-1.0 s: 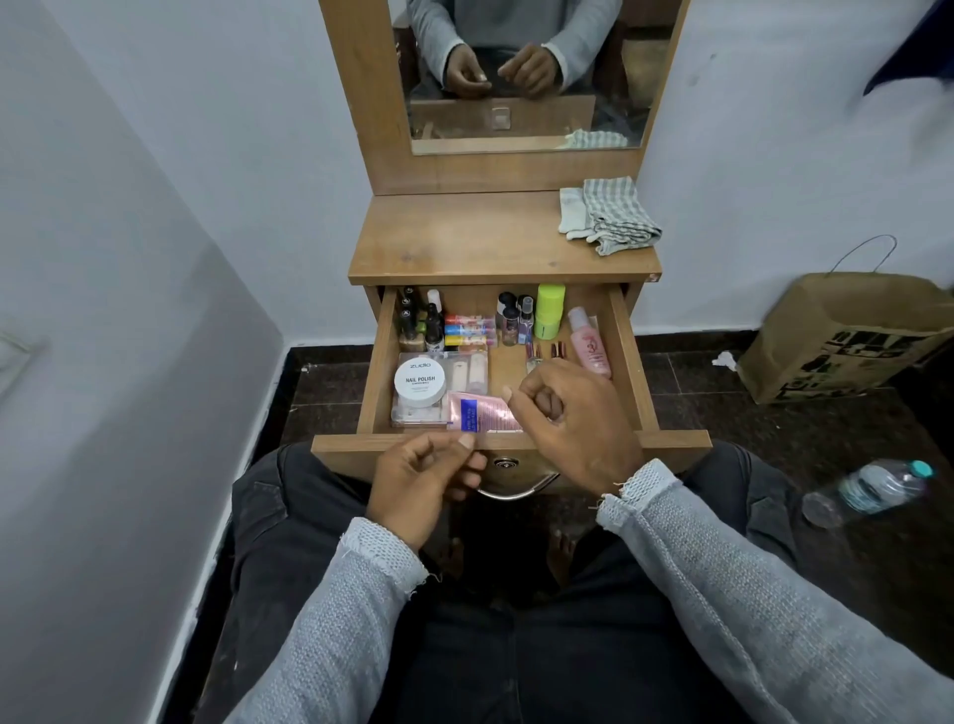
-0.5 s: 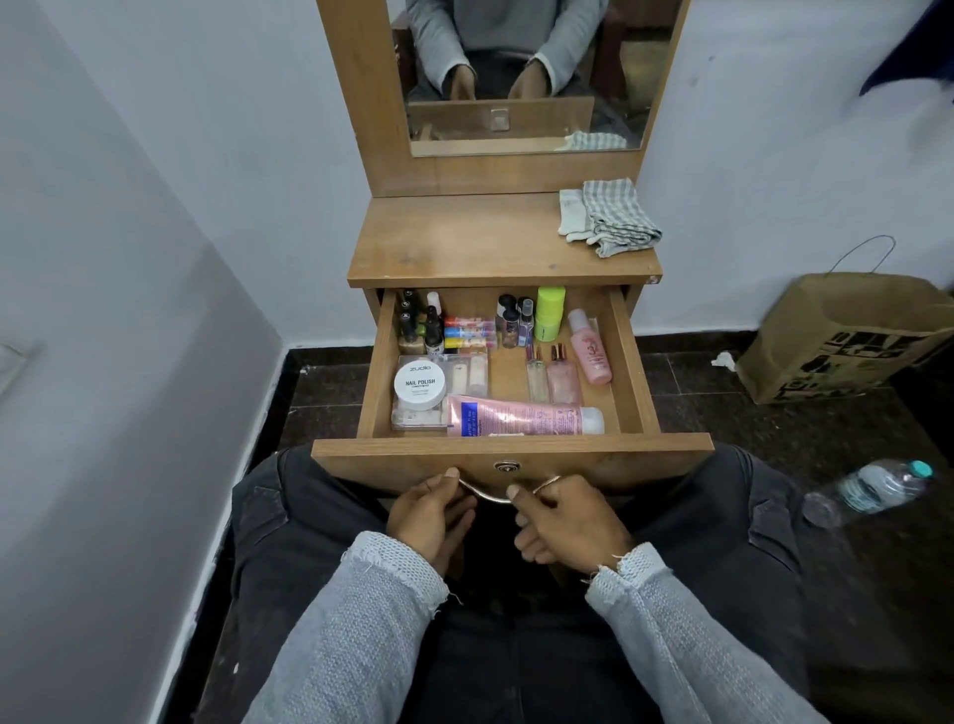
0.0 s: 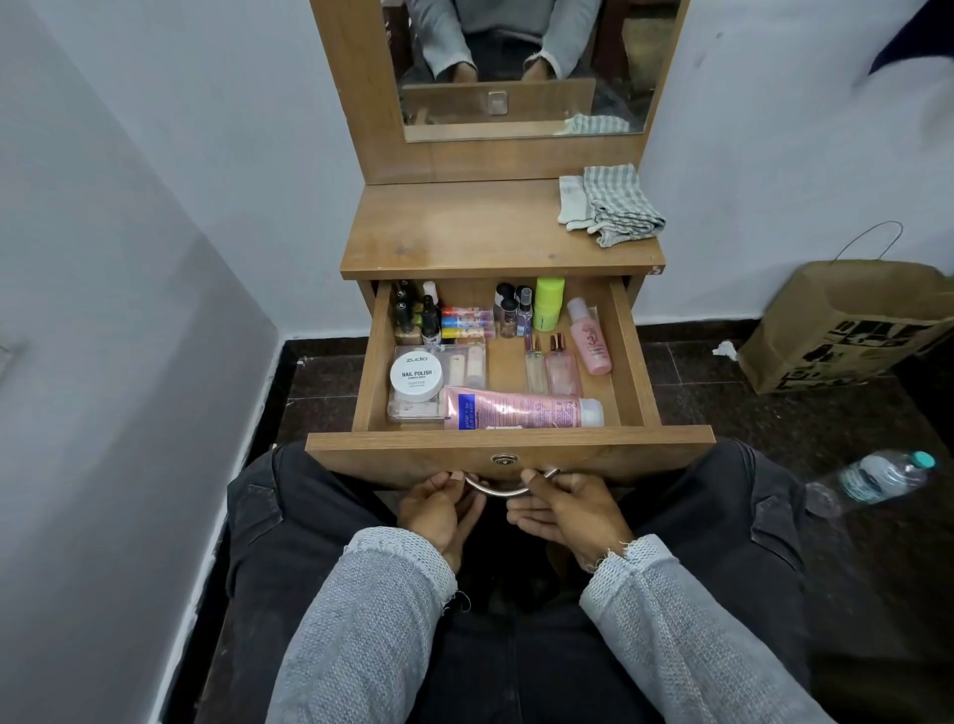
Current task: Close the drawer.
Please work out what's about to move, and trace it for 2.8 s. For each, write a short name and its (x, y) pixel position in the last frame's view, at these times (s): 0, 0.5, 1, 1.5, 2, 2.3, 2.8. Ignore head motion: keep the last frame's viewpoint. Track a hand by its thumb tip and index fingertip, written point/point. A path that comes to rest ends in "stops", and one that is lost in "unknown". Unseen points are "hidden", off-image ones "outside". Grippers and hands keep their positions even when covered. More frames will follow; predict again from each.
wooden drawer with metal handle: (507, 449) (504, 398) (500, 329) (499, 303) (498, 295) stops
left hand: (463, 477)/(462, 473) (463, 425)/(457, 423) (464, 355)/(458, 351) (463, 324)/(460, 320) (464, 319)/(462, 317) (465, 315)/(467, 316) (462, 241)/(459, 255)
right hand: (520, 472)/(513, 488) (521, 418)/(510, 427) (517, 345)/(510, 353) (516, 315)/(509, 325) (515, 308)/(508, 318) (515, 309)/(514, 319) (522, 250)/(546, 286)

